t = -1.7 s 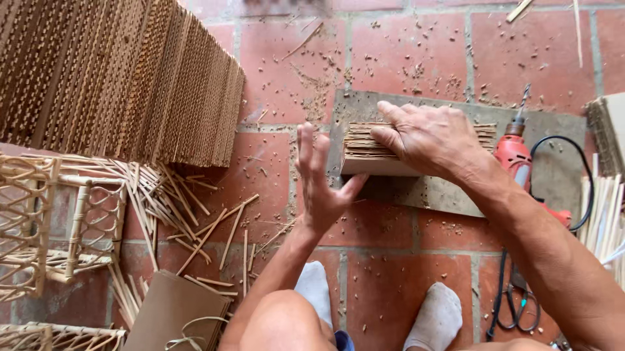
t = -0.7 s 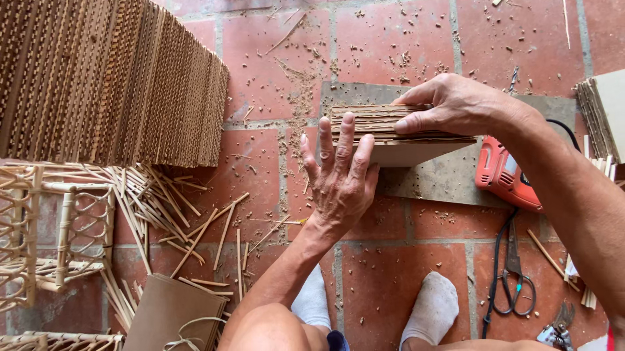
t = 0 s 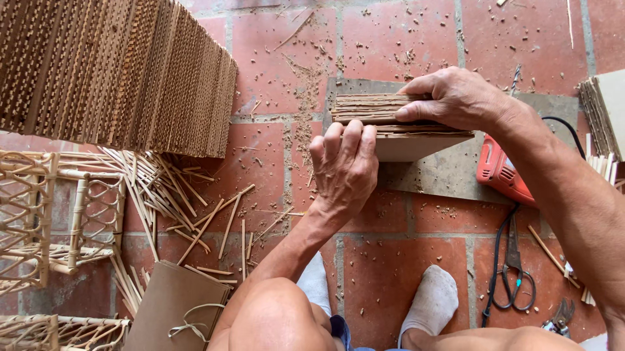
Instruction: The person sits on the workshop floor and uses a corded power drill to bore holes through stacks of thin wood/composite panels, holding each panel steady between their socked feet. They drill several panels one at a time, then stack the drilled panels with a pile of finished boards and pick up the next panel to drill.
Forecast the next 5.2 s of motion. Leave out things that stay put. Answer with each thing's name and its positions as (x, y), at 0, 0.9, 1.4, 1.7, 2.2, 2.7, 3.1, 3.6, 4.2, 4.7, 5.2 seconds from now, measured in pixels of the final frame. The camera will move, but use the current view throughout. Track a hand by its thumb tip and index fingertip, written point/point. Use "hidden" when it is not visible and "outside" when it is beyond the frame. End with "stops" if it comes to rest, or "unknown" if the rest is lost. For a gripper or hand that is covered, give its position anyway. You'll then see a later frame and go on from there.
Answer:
small stack of thin panels: (400, 125) (396, 121) (392, 120) (385, 137) (385, 121) (385, 127) (393, 128) (396, 130) (386, 133) (404, 126) (394, 150)
left hand: (365, 144)/(369, 124) (367, 163)/(370, 151) (361, 187)/(347, 159) (357, 217)/(359, 206) (357, 159)/(338, 138) (368, 159)/(324, 111) (367, 152)/(330, 104) (361, 155)/(326, 110) (355, 169)/(320, 112) (335, 163)/(333, 150) (336, 150)/(323, 108)
right hand: (399, 115)/(400, 97) (396, 95)/(399, 75) (393, 85)/(401, 60) (398, 110)/(407, 73) (401, 122)/(412, 90) (408, 121)/(414, 77) (483, 130)/(445, 96) (459, 126)/(441, 101) (395, 136)/(385, 105) (454, 148)/(474, 114) (436, 158)/(441, 139)

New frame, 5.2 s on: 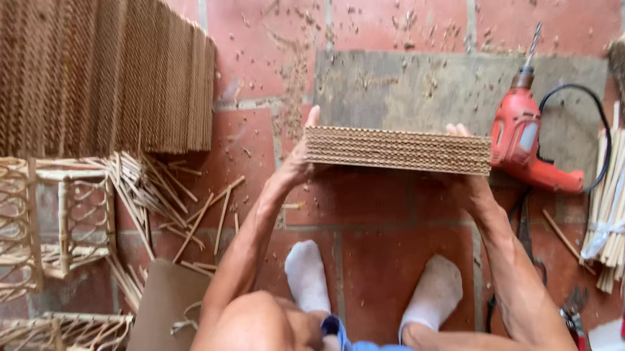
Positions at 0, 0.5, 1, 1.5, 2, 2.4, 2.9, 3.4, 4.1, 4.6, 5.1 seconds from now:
small stack of thin panels: (397, 150) (400, 135) (403, 133) (406, 136) (387, 119) (374, 122) (374, 126) (364, 125) (365, 130) (365, 130) (370, 130)
left hand: (333, 152)/(317, 107) (327, 154)/(315, 110) (327, 152)/(316, 108) (328, 144)/(325, 115) (320, 128)/(323, 115) (319, 122)/(320, 124) (322, 124)/(323, 129) (322, 126)/(320, 131) (320, 133)/(314, 134) (317, 134)/(310, 135) (321, 131)/(309, 130)
right hand: (444, 158)/(450, 134) (434, 166)/(437, 145) (430, 159)/(433, 144) (438, 158)/(443, 139) (435, 150)/(435, 132) (422, 144)/(421, 137) (419, 148)/(422, 147) (416, 150)/(427, 155) (411, 152)/(420, 152) stops

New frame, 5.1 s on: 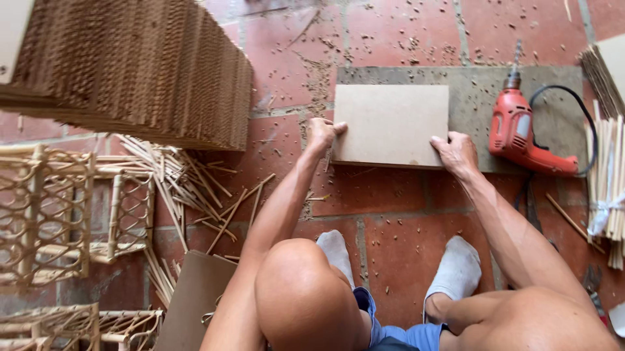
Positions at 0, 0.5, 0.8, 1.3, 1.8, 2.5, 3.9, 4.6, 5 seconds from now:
small stack of thin panels: (391, 125) (394, 117) (396, 115) (391, 107) (355, 109) stops
red corded power drill: (513, 127) (513, 127) (513, 127) (526, 101) (548, 50) (475, 43) (436, 93) (444, 92) (448, 90)
left hand: (352, 121)/(341, 123) (353, 111)/(342, 114) (353, 104)/(341, 104) (366, 83)/(340, 88) (375, 56)/(345, 48) (532, 40)/(467, 94) (519, 38)/(501, 88) (512, 48)/(495, 94) (526, 42)/(502, 90)
right hand: (426, 133)/(437, 136) (485, 112)/(492, 111) (522, 151)/(544, 114) (543, 132)/(556, 91) (577, 68)/(589, 38) outside (410, 83)/(463, 111) (436, 61)/(474, 96) (436, 63)/(473, 94)

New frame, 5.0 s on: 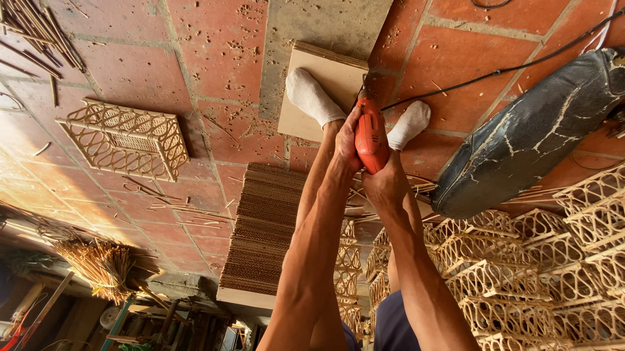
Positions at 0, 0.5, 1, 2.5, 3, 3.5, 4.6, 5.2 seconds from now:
red corded power drill: (371, 137) (366, 133) (366, 131) (368, 120) (368, 112) (357, 147) (288, 93) (280, 95)
left hand: (359, 93)/(379, 95) (351, 94)/(375, 93) (351, 90)/(378, 93) (351, 83)/(375, 81) (347, 76)/(374, 70) (327, 116)/(354, 108) (262, 78)/(281, 63) (252, 75)/(271, 61)
right hand: (364, 162)/(383, 140) (368, 162)/(382, 141) (368, 162)/(382, 142) (374, 150)/(387, 125) (375, 141)/(386, 118) (369, 177)/(378, 147) (304, 119)/(307, 94) (295, 123)/(300, 101)

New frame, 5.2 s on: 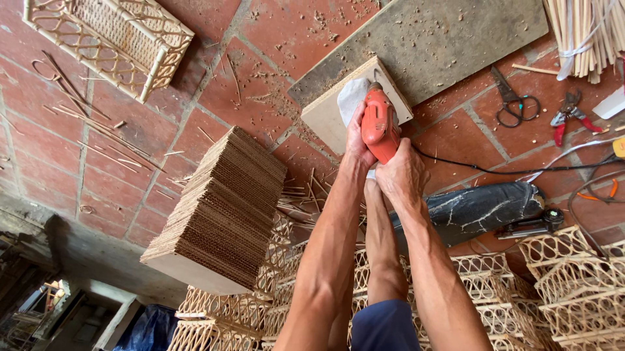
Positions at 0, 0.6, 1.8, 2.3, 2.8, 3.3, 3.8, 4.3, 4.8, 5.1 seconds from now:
red corded power drill: (379, 125) (377, 120) (379, 110) (380, 107) (380, 106) (380, 91) (379, 112) (414, 160) (352, 205) (303, 198)
left hand: (360, 91)/(384, 92) (361, 83)/(383, 87) (364, 74)/(385, 75) (362, 71)/(385, 72) (362, 68)/(387, 68) (360, 57)/(389, 53) (356, 78)/(384, 71) (375, 143)/(414, 127) (320, 196)/(336, 177) (275, 196)/(280, 180)
right hand: (382, 156)/(396, 141) (378, 148)/(393, 135) (383, 138)/(396, 125) (382, 134)/(396, 122) (384, 131)/(396, 116) (386, 116)/(396, 98) (393, 141)/(406, 125) (452, 189)/(451, 165) (393, 222)/(372, 202) (338, 209)/(321, 189)

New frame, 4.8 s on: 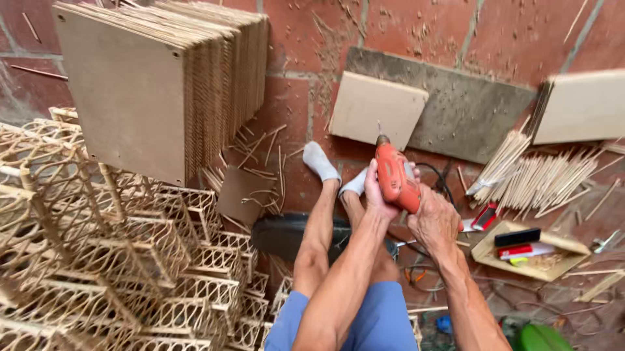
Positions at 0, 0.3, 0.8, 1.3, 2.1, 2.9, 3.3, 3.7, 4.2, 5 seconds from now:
red corded power drill: (394, 176) (359, 142) (348, 81) (349, 63) (341, 62) (339, 59) (342, 62) (341, 63) (339, 58) (345, 59)
left hand: (370, 151)/(405, 148) (330, 120)/(362, 112) (313, 68)/(341, 52) (318, 56)/(341, 41) (309, 51)/(335, 35) (308, 46)/(335, 34) (311, 49)/(338, 36) (309, 48)/(336, 37) (299, 37)/(326, 26) (317, 50)/(341, 38)
right hand: (417, 207)/(416, 184) (386, 172)/(384, 147) (372, 105)/(376, 85) (367, 83)/(371, 62) (359, 79)/(362, 60) (348, 82)/(361, 62) (359, 81)/(365, 61) (359, 82)/(366, 64) (362, 82)/(368, 64) (364, 76)/(368, 62)

